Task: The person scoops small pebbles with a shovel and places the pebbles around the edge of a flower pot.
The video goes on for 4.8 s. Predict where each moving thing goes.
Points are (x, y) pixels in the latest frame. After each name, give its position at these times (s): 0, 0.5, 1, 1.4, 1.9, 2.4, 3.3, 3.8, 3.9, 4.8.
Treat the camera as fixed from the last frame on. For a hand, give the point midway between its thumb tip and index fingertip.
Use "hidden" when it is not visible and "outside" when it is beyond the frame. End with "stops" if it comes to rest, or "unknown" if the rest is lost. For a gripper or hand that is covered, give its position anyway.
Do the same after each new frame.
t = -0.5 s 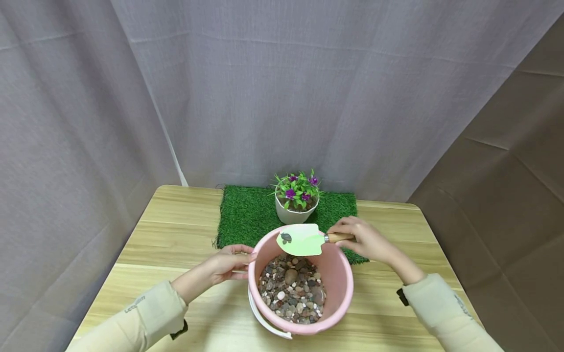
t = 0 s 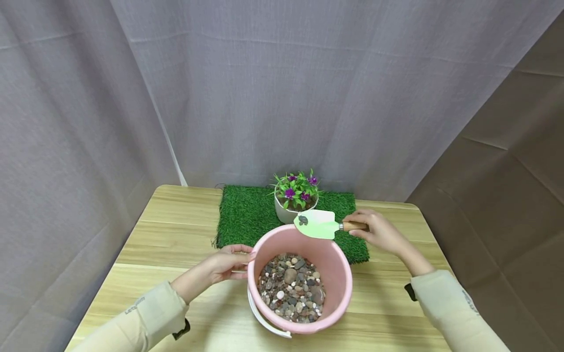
green garden shovel with wooden handle: (322, 225) (331, 216) (330, 208) (329, 203) (328, 209) (313, 234) (311, 282) (298, 290) (298, 289) (287, 273)
scoop of small pebbles: (302, 220) (314, 210) (313, 204) hidden hidden hidden hidden hidden hidden hidden
right hand: (354, 226) (361, 218) (354, 211) (354, 207) (357, 212) (346, 234) (330, 272) (317, 279) (317, 280) (319, 263)

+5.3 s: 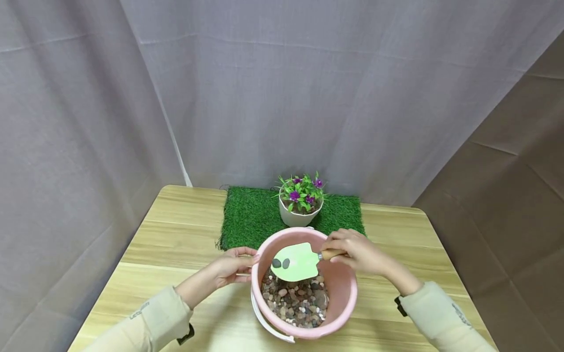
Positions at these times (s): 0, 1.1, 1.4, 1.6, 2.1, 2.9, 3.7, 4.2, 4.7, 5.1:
green garden shovel with wooden handle: (301, 261) (321, 234) (332, 224) (337, 222) (340, 219) (335, 205) (335, 201) (336, 206) (330, 210) (319, 219)
scoop of small pebbles: (281, 263) (300, 231) (313, 220) (320, 216) (323, 214) (321, 202) hidden hidden hidden hidden
right hand: (334, 256) (353, 233) (363, 225) (369, 223) (369, 223) (358, 209) (360, 203) (362, 209) (359, 213) (350, 222)

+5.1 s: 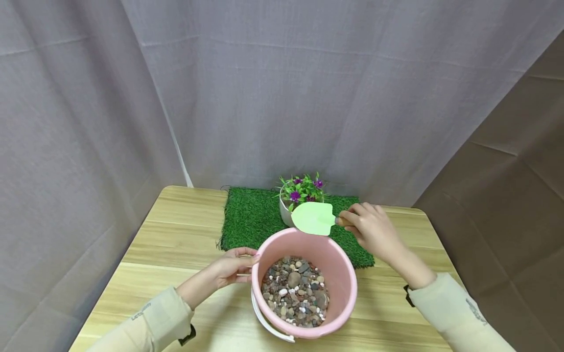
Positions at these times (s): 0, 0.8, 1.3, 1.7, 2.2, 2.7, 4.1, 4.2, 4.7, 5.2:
green garden shovel with wooden handle: (319, 219) (305, 255) (303, 269) (295, 282) (287, 290) (292, 282) (304, 256) (306, 254) (316, 243) (327, 231)
scoop of small pebbles: hidden hidden hidden hidden (271, 302) (269, 292) (282, 260) (283, 258) (293, 245) (305, 231)
right hand: (351, 222) (335, 252) (325, 260) (317, 271) (314, 279) (322, 273) (337, 252) (339, 251) (348, 241) (360, 232)

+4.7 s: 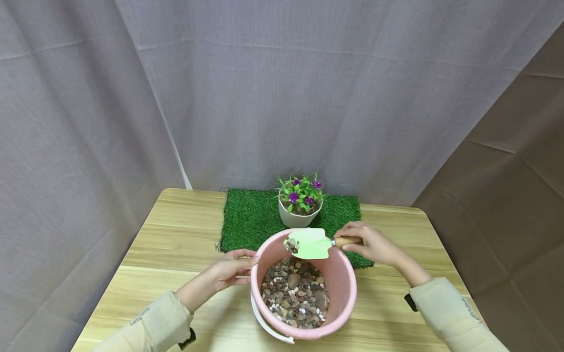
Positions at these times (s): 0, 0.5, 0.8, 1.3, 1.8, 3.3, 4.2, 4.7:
green garden shovel with wooden handle: (315, 243) (326, 232) (333, 226) (339, 218) (336, 215) (331, 205) (333, 220) (322, 239)
scoop of small pebbles: (292, 245) (304, 232) (311, 225) (318, 215) (316, 212) hidden hidden hidden
right hand: (346, 241) (359, 232) (363, 228) (370, 221) (363, 218) (358, 208) (364, 221) (357, 238)

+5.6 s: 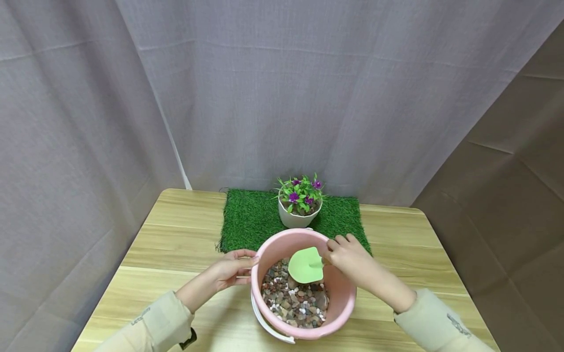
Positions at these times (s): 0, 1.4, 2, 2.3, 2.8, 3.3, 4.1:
green garden shovel with wooden handle: (309, 264) (287, 283) (291, 279) (293, 273) (301, 260) (308, 251) (321, 236)
scoop of small pebbles: hidden (267, 291) (264, 284) (266, 275) (275, 260) (284, 249) (297, 233)
right hand: (335, 260) (312, 277) (320, 272) (324, 267) (334, 257) (341, 248) (354, 236)

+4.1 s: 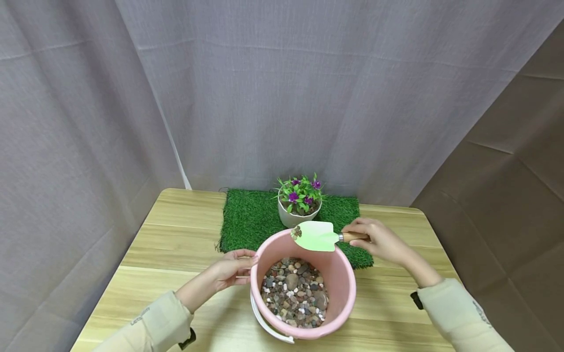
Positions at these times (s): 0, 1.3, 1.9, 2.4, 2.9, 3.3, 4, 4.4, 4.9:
green garden shovel with wooden handle: (320, 236) (339, 215) (330, 209) (330, 207) (332, 208) (332, 213) (324, 224) (318, 243) (320, 260)
scoop of small pebbles: (296, 233) (318, 210) hidden hidden hidden hidden hidden hidden hidden
right hand: (353, 236) (367, 219) (355, 212) (356, 210) (360, 210) (359, 213) (356, 225) (350, 243) (341, 253)

